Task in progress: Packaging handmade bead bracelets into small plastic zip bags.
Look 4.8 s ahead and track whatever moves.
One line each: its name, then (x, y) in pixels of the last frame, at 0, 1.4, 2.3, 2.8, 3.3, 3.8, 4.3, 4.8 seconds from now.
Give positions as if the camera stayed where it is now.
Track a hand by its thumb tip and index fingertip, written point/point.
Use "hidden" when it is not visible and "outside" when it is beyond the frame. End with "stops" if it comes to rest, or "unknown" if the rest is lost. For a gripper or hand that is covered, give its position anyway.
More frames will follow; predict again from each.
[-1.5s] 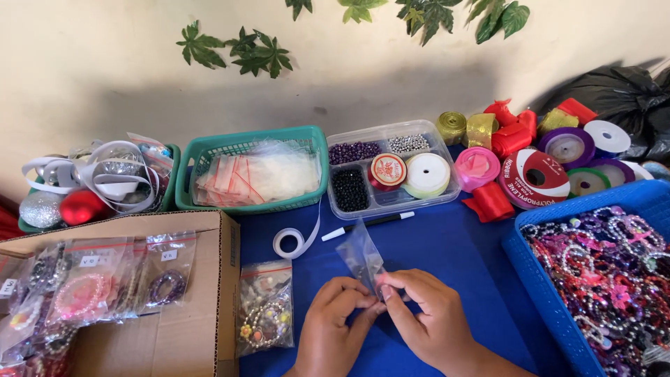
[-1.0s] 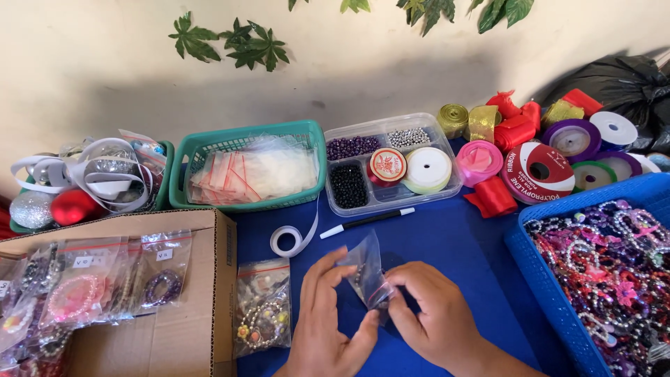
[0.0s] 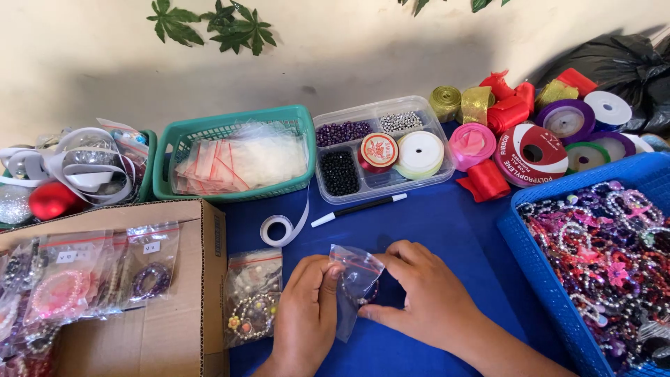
small clear zip bag: (354, 285) (356, 286) (357, 308) (359, 299) (365, 296) (359, 297) (359, 300) (359, 304)
purple bead bracelet with flower charm: (361, 286) (371, 272) (354, 299) (357, 303) (366, 311) (358, 308) (360, 320) (360, 323)
left hand: (336, 268)/(341, 267) (337, 269)/(343, 267) (361, 287)/(357, 279) (351, 280)/(359, 278) (352, 282)/(342, 259) (343, 281)/(344, 266) (347, 299)/(347, 273) (349, 308)/(344, 268)
right hand: (363, 313)/(371, 258) (408, 283)/(388, 266) (374, 294)/(367, 282) (374, 288)/(372, 275) (374, 285)/(372, 253) (363, 282)/(361, 269) (368, 299)/(361, 262) (367, 300)/(356, 265)

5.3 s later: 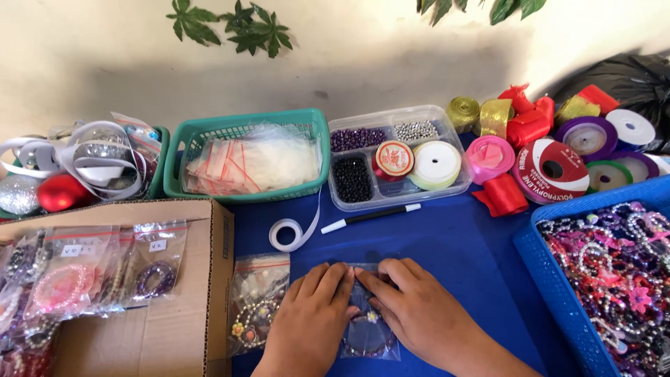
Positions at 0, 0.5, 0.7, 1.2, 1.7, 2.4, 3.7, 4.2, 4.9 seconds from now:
small clear zip bag: (367, 312) (367, 309) (370, 308) (377, 312) (384, 318) (391, 322) (396, 326) (372, 303) (257, 307)
purple bead bracelet with flower charm: (368, 334) (368, 333) (371, 331) (380, 333) (387, 339) (393, 332) (400, 340) (366, 318) (247, 328)
left hand: (356, 316)/(349, 272) (357, 307)/(349, 262) (355, 304)/(346, 261) (354, 295)/(336, 257) (356, 298)/(344, 260) (355, 292)/(356, 285) (351, 289)/(348, 289) (362, 299)/(347, 269) (247, 296)/(238, 286)
right hand: (379, 311)/(361, 274) (379, 305)/(363, 270) (382, 298)/(370, 269) (385, 288)/(388, 266) (381, 294)/(383, 259) (389, 289)/(391, 282) (391, 287)/(398, 285) (404, 272)/(401, 269) (395, 270)/(402, 232)

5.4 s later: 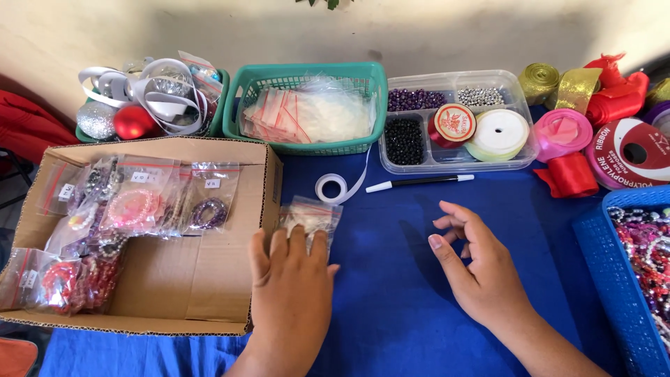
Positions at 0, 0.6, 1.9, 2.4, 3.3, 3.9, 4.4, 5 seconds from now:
red bead bracelet with pink charm: hidden hidden hidden hidden outside (443, 244) (428, 238) (422, 240)
left hand: (335, 268)/(318, 229) (364, 266)/(319, 209) (448, 295)/(465, 276) (590, 316)/(605, 301) outside (432, 252)/(425, 242) (408, 257)/(411, 235) (409, 266)/(406, 248)
right hand: (433, 243)/(443, 207) (427, 246)/(433, 214) (564, 276)/(566, 252) outside outside (473, 227)/(470, 215) (436, 256)/(435, 246) (445, 256)/(440, 233)

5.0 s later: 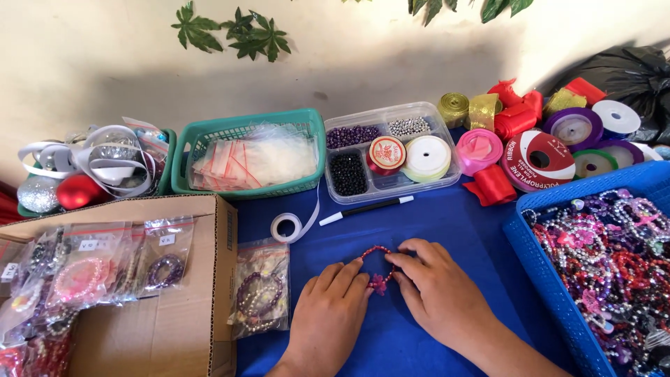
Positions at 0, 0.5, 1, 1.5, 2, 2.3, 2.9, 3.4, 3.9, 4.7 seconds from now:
red bead bracelet with pink charm: (377, 267) (378, 266) (377, 264) (377, 264) (377, 264) (377, 264) (377, 264) (383, 261) (397, 265) (401, 258)
small clear zip bag: hidden hidden hidden hidden hidden (247, 143) (345, 245) (339, 249) (339, 249) (340, 265)
left hand: (368, 295)/(362, 277) (370, 297)/(360, 262) (359, 284)/(354, 263) (341, 270)/(334, 257) (342, 274)/(334, 256) (346, 274)/(339, 254) (344, 265)/(334, 238) (347, 275)/(346, 269) (358, 279)/(357, 252) (351, 273)/(345, 272)
right hand: (398, 280)/(390, 259) (405, 278)/(389, 258) (378, 258)/(371, 238) (253, 173)/(262, 160) (261, 169)/(265, 162) (259, 143)/(263, 141) (377, 270)/(370, 258) (384, 299)/(387, 274) (419, 284)/(415, 271) (418, 271)/(416, 246)

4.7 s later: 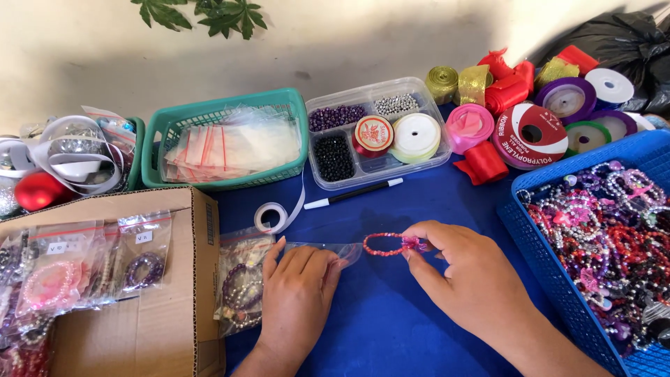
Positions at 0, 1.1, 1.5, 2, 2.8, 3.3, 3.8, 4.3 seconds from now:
red bead bracelet with pink charm: (389, 245) (370, 276) (364, 276) (353, 282) (354, 289) (366, 289) (352, 278) (351, 278)
small clear zip bag: (327, 256) (320, 270) stops
left hand: (338, 263)/(332, 263) (377, 324)/(353, 249) (330, 288)/(344, 256) (324, 286)/(344, 251) (329, 289)/(344, 252) (357, 318)/(342, 246) (365, 313)/(343, 243) (369, 305)/(345, 240)
right hand: (407, 259)/(404, 232) (391, 295)/(379, 251) (374, 302)/(374, 259) (371, 294)/(365, 277) (373, 306)/(346, 304) (388, 313)/(373, 265) (372, 271)/(371, 256) (369, 267)/(366, 261)

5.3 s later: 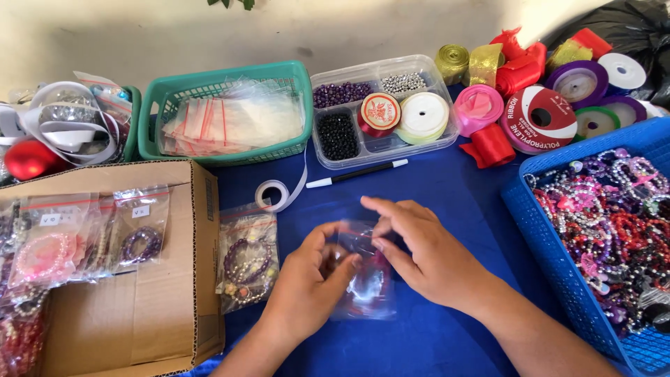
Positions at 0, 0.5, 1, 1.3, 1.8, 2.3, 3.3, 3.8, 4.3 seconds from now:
red bead bracelet with pink charm: (368, 281) (390, 285) (387, 296) (386, 295) (379, 296) (376, 300) stops
small clear zip bag: (363, 271) (387, 276) (384, 275) (385, 276) (376, 270) stops
left hand: (359, 263)/(347, 232) (364, 273)/(377, 249) (351, 279)/(369, 276) (356, 266)/(368, 252) (362, 279)/(358, 243) (358, 286)/(353, 238) (356, 287)/(351, 236) (356, 283)/(348, 233) (357, 285)/(342, 232)
right hand: (381, 248)/(366, 200) (400, 251)/(385, 236) (404, 268)/(393, 273) (394, 253)/(384, 246) (382, 274)/(375, 229) (383, 279)/(366, 237) (385, 276)/(362, 238) (404, 267)/(376, 233) (425, 260)/(393, 236)

